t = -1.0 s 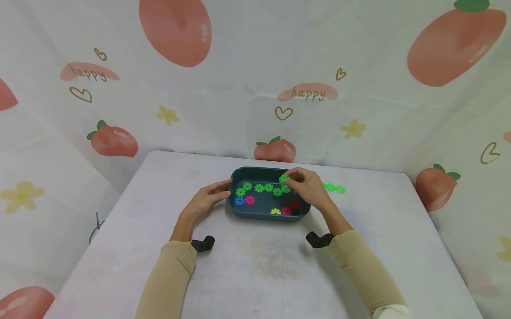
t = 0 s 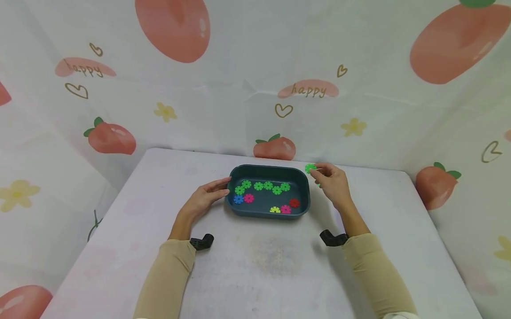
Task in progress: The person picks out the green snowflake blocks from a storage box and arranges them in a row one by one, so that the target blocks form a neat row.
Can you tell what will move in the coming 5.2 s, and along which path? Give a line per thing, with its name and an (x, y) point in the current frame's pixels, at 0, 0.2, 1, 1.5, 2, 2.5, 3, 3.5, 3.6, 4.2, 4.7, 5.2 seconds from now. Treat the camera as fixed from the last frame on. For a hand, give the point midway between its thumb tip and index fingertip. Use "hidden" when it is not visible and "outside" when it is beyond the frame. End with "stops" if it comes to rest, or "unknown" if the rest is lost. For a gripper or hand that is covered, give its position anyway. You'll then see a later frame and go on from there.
green snowflake block: (311, 167) (315, 169) (333, 175) (345, 179) (351, 185) (350, 187) (349, 188) hidden hidden hidden (350, 188) (350, 188)
right hand: (310, 169) (314, 170) (334, 174) (347, 178) (353, 184) (353, 187) (353, 184) (339, 175) (336, 175) (321, 174) (310, 174) (299, 175)

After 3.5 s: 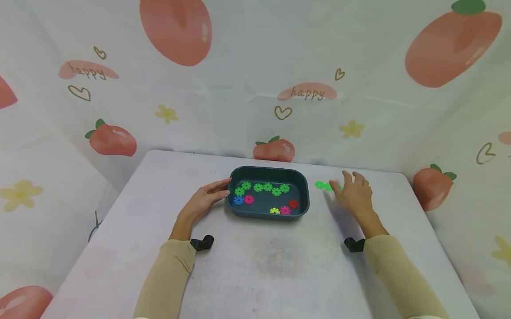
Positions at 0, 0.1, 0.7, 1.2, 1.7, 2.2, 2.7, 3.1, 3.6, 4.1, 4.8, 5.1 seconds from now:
right hand: (338, 177) (335, 176) (320, 176) (309, 175) (299, 176) (286, 178) (276, 182) (268, 187) (271, 191) stops

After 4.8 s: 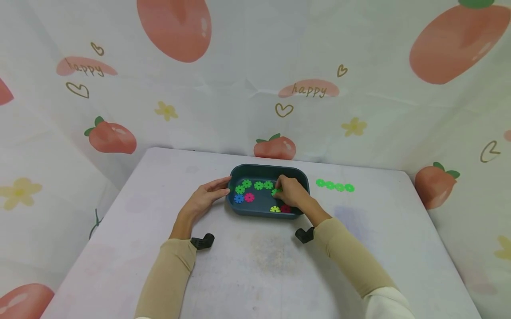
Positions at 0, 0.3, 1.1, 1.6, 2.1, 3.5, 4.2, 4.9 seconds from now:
green snowflake block: (275, 192) (274, 192) (283, 177) (294, 172) (305, 171) (342, 176) (358, 184) (358, 188)
right hand: (273, 194) (272, 192) (282, 177) (295, 171) (307, 171) (345, 176) (362, 184) (366, 189)

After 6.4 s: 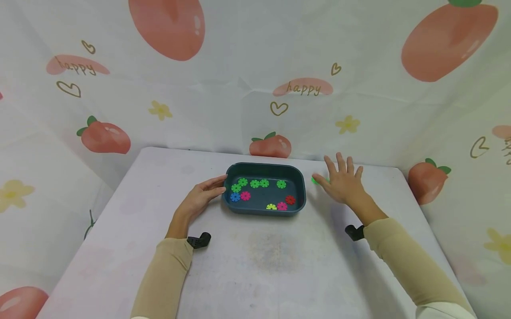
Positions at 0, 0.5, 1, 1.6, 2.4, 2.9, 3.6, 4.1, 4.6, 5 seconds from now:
green snowflake block: (281, 184) (281, 184) (281, 184) (281, 184) (281, 184) (281, 184) (277, 186) (276, 188) (275, 190) (270, 187)
right hand: (319, 166) (306, 169) unknown

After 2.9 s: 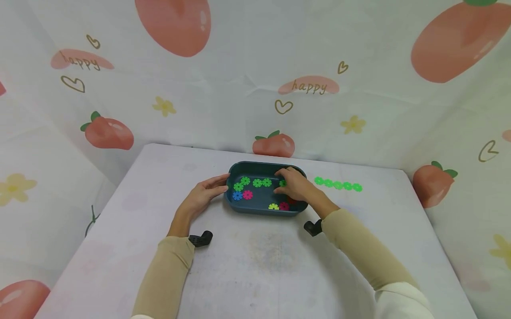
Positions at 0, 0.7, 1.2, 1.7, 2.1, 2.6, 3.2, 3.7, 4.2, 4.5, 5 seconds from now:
green snowflake block: (283, 183) (280, 186) (279, 188) (278, 190) (273, 187) (275, 177) (289, 170) (301, 167) (316, 166) (327, 167) (344, 172)
right hand: (273, 184) (275, 186) (275, 188) (274, 191) (270, 186) (274, 177) (288, 168) (301, 166) (317, 165) (327, 166) (345, 172)

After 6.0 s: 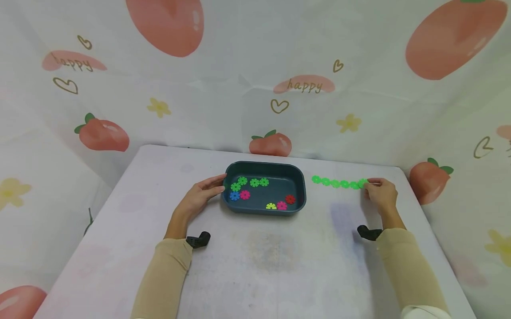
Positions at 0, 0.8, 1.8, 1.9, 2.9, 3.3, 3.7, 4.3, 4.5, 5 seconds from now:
right hand: (367, 182) (370, 186) (339, 165) (334, 164) (299, 164) (286, 169) (274, 173) (260, 178) (259, 176) (259, 180)

